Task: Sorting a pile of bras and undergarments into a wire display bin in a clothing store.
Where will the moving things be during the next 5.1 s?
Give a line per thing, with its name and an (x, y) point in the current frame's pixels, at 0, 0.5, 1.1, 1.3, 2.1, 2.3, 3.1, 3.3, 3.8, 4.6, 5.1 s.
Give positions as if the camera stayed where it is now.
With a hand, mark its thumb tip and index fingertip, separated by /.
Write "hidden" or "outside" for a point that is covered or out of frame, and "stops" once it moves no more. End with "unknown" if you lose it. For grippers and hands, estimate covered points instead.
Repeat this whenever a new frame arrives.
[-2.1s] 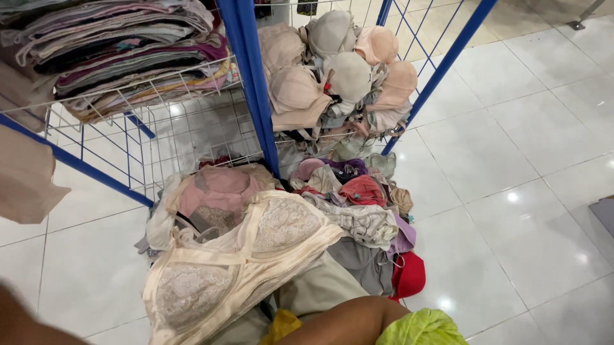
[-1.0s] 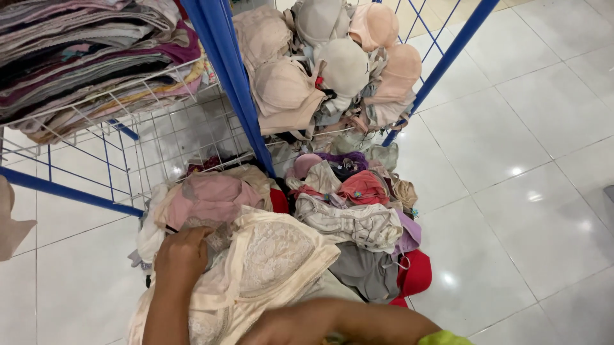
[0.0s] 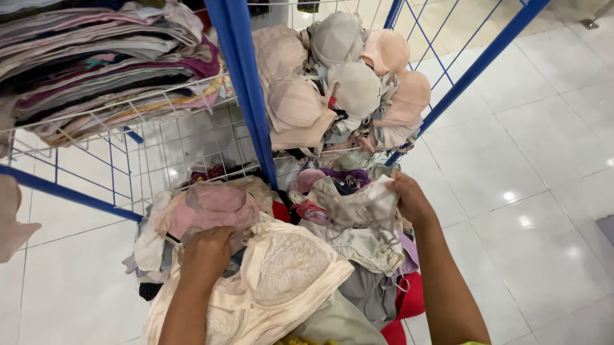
white bra with small print: (355, 204) (238, 247) (242, 303) (241, 302) (240, 290) (245, 287) (245, 287) (242, 292) (240, 307) (216, 321) hidden
plain white bra: (366, 249) (366, 249) (366, 249) (366, 249) (366, 249) (366, 249) (349, 247) (350, 250) (355, 247) outside outside
left hand: (224, 239)/(232, 231) (225, 255)/(196, 207) outside outside (227, 323)/(215, 293) (229, 326)/(216, 300) (228, 322)/(216, 297) (227, 327)/(214, 301) (219, 343)/(207, 319) (156, 258)/(155, 232) outside
right hand: (389, 184)/(389, 181) (290, 184)/(292, 166) (341, 269)/(326, 275) (343, 269)/(328, 272) (297, 275)/(294, 239) (350, 227)/(355, 223) (375, 252)/(377, 246) (381, 254)/(379, 249) (373, 218)/(371, 210) (210, 234)/(178, 228) (317, 267)/(299, 261)

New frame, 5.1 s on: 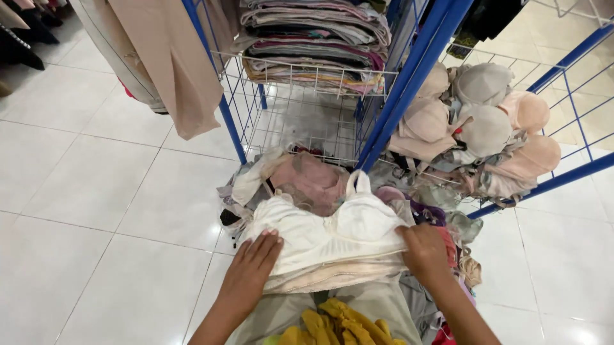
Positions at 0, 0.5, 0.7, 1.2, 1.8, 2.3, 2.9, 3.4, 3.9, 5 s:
plain white bra: (324, 235) (334, 239) (343, 236) (354, 228) (316, 244) (339, 229) (286, 260) stops
lilac bra: (454, 283) (454, 283) (454, 283) (454, 283) (451, 281) (493, 241) (379, 184) (325, 149) (331, 157) (335, 232)
left hand: (257, 270)/(279, 240) (249, 289)/(265, 262) (247, 293)/(262, 268) (278, 255)/(279, 234) (270, 254)/(272, 239) (292, 262)/(285, 235) (369, 200)/(362, 171) (314, 153)/(321, 131) (226, 164)/(238, 137) (264, 271)/(271, 238)
right hand: (408, 245)/(399, 231) (407, 262)/(401, 243) (414, 266)/(408, 241) (360, 241)/(372, 212) (421, 285)/(436, 279) (509, 227)/(505, 217) (369, 149)/(356, 138) (356, 172)/(353, 139) (442, 151)/(434, 124) (393, 249)/(397, 216)

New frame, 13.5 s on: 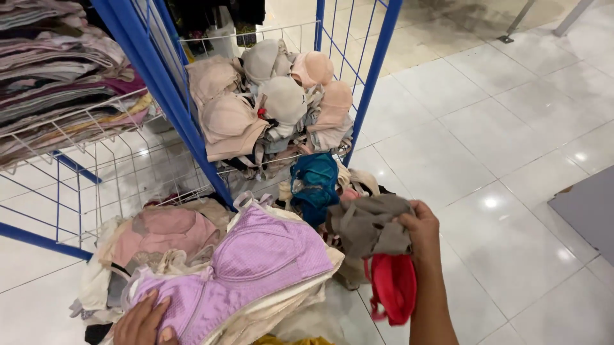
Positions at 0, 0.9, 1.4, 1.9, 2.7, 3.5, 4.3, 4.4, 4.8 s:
cream lace bra: (273, 316) hidden hidden hidden (271, 287) (267, 297) (252, 319) (255, 321) (247, 308)
lilac bra: (225, 278) (278, 266) (300, 260) (280, 246) (263, 245) (249, 255) (223, 275) (223, 281) (216, 271)
red bra: (393, 286) (382, 220) stops
taupe gray undergarment: (372, 225) (329, 184) (327, 193) (334, 200) (327, 191) stops
right hand: (399, 217)/(401, 208) (340, 220)/(339, 213) (341, 169)/(342, 164) (346, 175)/(347, 171) (322, 232)/(326, 226) (324, 248)/(320, 233) (305, 253)/(301, 232) (301, 256)/(296, 234) (289, 239)/(288, 220)

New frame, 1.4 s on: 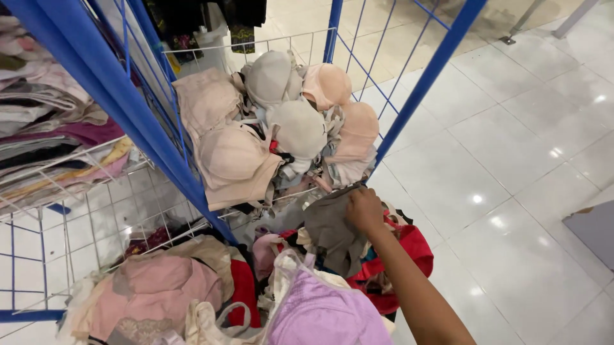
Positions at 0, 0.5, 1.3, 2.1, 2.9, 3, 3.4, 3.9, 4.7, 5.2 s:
lilac bra: (312, 316) (286, 300) (270, 311) (256, 338) outside outside outside outside outside outside
red bra: (403, 261) (403, 261) (403, 261) (403, 261) (403, 261) (403, 261) (403, 261) (403, 261) (400, 285) (406, 259)
taupe gray undergarment: (336, 228) (343, 234) (345, 247) stops
right hand: (352, 202)/(352, 196) (356, 206)/(356, 200) (345, 301)/(345, 283) (352, 327)/(343, 302) outside/(321, 308) outside/(315, 311) (308, 319)/(302, 286) outside/(261, 311) (400, 271)/(408, 262) (438, 240)/(438, 231)

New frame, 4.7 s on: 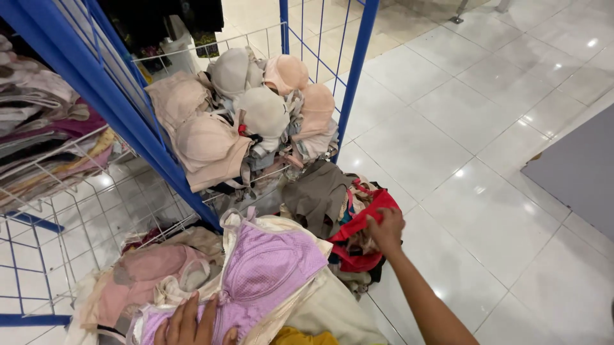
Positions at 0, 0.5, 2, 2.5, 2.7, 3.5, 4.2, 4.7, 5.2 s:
lilac bra: (240, 287) (236, 289) (192, 309) stops
red bra: (369, 228) (372, 205) (61, 243) (86, 289) (106, 283) (212, 323) (196, 330) (216, 308) (229, 293)
taupe gray undergarment: (317, 196) (317, 196) (317, 196) (317, 196) (317, 196) (317, 196) (317, 196) (316, 188) (321, 182)
left hand: (232, 324)/(211, 298) (229, 323)/(208, 299) (68, 326)/outside (13, 339)/outside outside outside outside/(171, 342) unknown
right hand: (369, 218)/(376, 210) (398, 185)/(398, 178) (129, 289)/(96, 278) (167, 219)/(157, 227) (212, 200)/(188, 190) (301, 262)/(265, 248) (225, 289)/(218, 244) (329, 223)/(347, 195) (348, 156)/(345, 157)

